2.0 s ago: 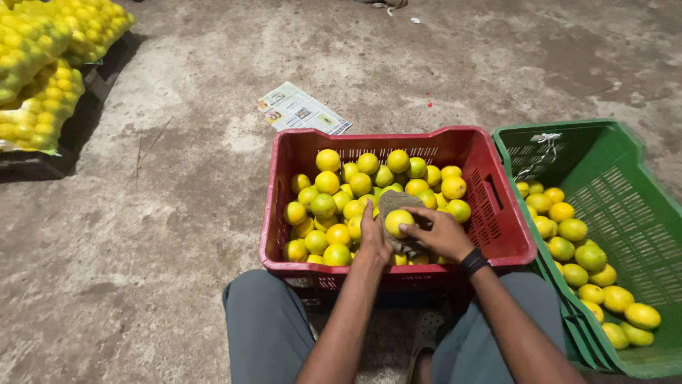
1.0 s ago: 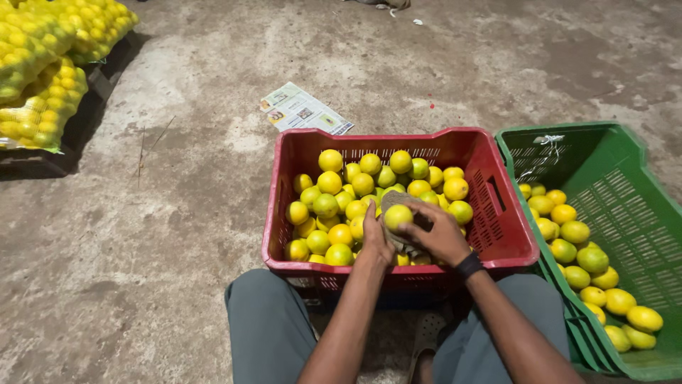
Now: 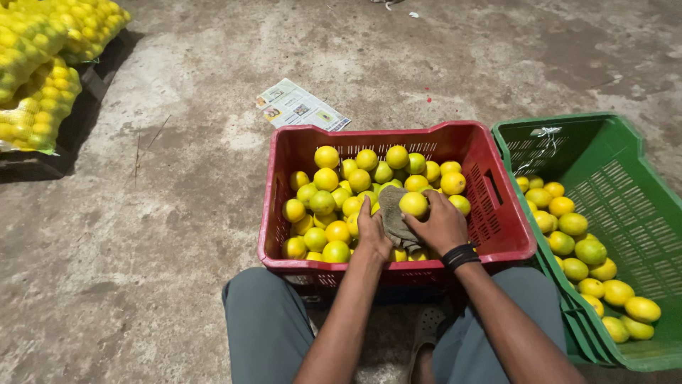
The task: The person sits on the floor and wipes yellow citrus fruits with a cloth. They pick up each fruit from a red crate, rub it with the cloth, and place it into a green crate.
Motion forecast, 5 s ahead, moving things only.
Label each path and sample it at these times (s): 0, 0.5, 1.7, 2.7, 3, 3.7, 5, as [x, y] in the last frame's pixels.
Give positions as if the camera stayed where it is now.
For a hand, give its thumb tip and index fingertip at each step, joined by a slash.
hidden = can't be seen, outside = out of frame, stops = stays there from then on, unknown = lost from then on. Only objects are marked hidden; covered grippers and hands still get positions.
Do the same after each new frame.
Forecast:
grey-brown cloth: [395, 218] [393, 219] [392, 201] [391, 222] [395, 203] [394, 218] [394, 217]
yellow citrus fruit: [413, 205] [411, 207] [401, 217] [403, 213] [401, 219] [412, 208] [414, 207]
right hand: [404, 214]/[425, 194] [406, 204]/[416, 192] [394, 223]/[396, 194] [404, 227]/[388, 209] [404, 234]/[397, 202] [412, 202]/[408, 189] [408, 223]/[415, 193]

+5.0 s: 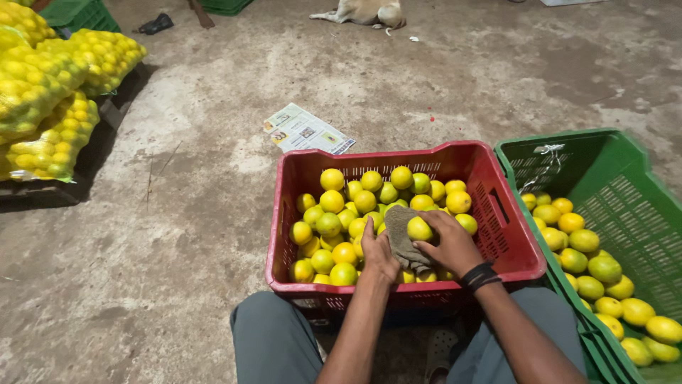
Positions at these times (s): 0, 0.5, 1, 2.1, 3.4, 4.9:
grey-brown cloth: [402, 237] [400, 246] [401, 238] [413, 236] [405, 241] [405, 223]
yellow citrus fruit: [420, 228] [405, 233] [412, 227] [584, 271] stops
yellow-green citrus fruit: hidden hidden hidden hidden [411, 224] [404, 245]
right hand: [415, 243]/[421, 212] [410, 231]/[410, 215] [414, 224]/[411, 207] [442, 250]/[456, 239] [408, 246]/[413, 213] [407, 262]/[400, 225]

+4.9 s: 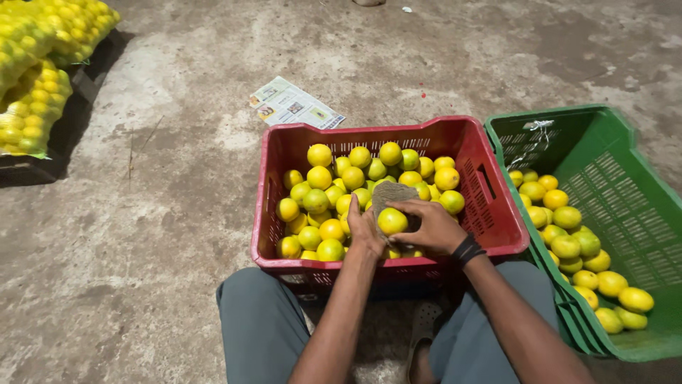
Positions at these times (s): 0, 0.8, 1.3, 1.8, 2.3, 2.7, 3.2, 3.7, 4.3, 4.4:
grey-brown cloth: [393, 201] [386, 196] [387, 196] [383, 198] [395, 216] [392, 221] [382, 222] [391, 221] [376, 212] [377, 216]
yellow-green citrus fruit: [392, 222] [392, 210] [390, 208] [389, 207] [402, 195] [397, 198] [388, 206] [394, 203] [385, 195] [377, 196]
left hand: [352, 195]/[390, 193] [347, 196]/[389, 194] [347, 196]/[385, 196] [353, 195]/[388, 193] [355, 192]/[389, 195] [355, 192]/[389, 191] [353, 192]/[391, 190] [380, 188]/[397, 186] [349, 185]/[375, 179] [353, 187]/[375, 182]
right hand: [395, 239]/[389, 202] [390, 218]/[398, 192] [387, 216]/[395, 193] [386, 225]/[388, 192] [408, 188]/[415, 182] [393, 215]/[406, 190] [383, 221]/[390, 190] [399, 214]/[398, 186] [389, 214]/[395, 176] [380, 214]/[384, 178]

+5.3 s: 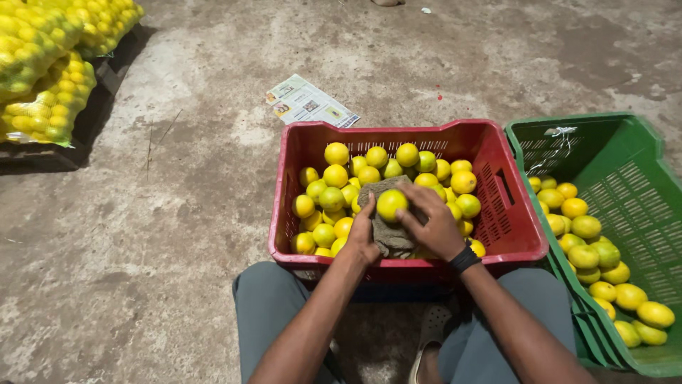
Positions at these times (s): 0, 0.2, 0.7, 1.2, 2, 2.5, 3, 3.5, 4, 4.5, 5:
grey-brown cloth: [390, 227] [389, 223] [388, 222] [392, 210] [399, 226] [400, 224] [397, 224] [400, 224] [400, 223] [399, 237] [395, 232]
yellow-green citrus fruit: [392, 205] [397, 201] [400, 206] [397, 229] [415, 206] [418, 200] [410, 208] [418, 205] [419, 216] [403, 222] [408, 220]
left hand: [371, 194]/[397, 197] [370, 193]/[399, 196] [365, 195]/[391, 193] [370, 195]/[393, 195] [383, 196]/[403, 199] stops
right hand: [400, 211]/[401, 180] [394, 212]/[396, 182] [394, 219]/[399, 186] [395, 247]/[398, 210] [405, 226]/[413, 183] [406, 213]/[421, 184] [403, 221]/[411, 193] [401, 218]/[418, 187] [410, 230]/[414, 199] [403, 238]/[397, 207] [398, 236]/[397, 200]

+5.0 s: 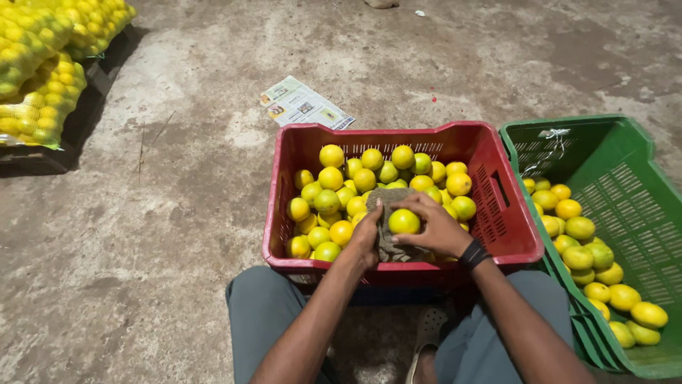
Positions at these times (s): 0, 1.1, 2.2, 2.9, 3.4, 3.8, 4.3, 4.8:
grey-brown cloth: [391, 235] [371, 198] [382, 213] [373, 226] [374, 218] [377, 208] [368, 215] [373, 209]
yellow-green citrus fruit: [404, 223] [565, 240] stops
yellow citrus fruit with green patch: hidden hidden [404, 185] [381, 212] [389, 214] [388, 221] [380, 215] [386, 220]
left hand: [379, 202]/[402, 207] [333, 182]/[360, 181] [355, 197]/[375, 189] [346, 201]/[378, 198] [360, 199]/[382, 196] [357, 199]/[381, 197] [352, 197]/[371, 192] [356, 202]/[375, 202]
right hand: [394, 239]/[393, 202] [481, 167]/[466, 163] [405, 209]/[415, 173] [380, 230]/[381, 197] [385, 231]/[379, 200] [387, 235]/[387, 207] [375, 232]/[383, 201] [390, 237]/[384, 209]

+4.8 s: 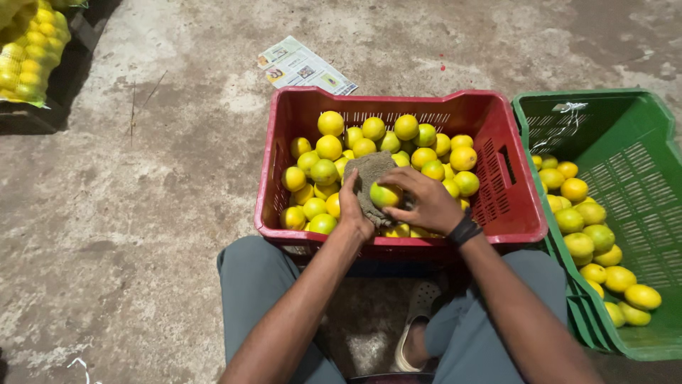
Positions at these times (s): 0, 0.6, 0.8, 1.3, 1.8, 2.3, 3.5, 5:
grey-brown cloth: [372, 181] [374, 200] [372, 201] [366, 195] [373, 192] [370, 187] [365, 194] [368, 176]
yellow citrus fruit with green patch: [385, 193] [381, 182] [376, 182] [375, 186] [389, 177] [387, 188] [378, 186] [380, 186]
right hand: [388, 211]/[383, 182] [387, 202]/[387, 166] [382, 200]/[385, 163] [376, 208]/[376, 172] [385, 198]/[394, 162] [381, 203]/[390, 166] [376, 199]/[375, 162] [376, 205]/[384, 161]

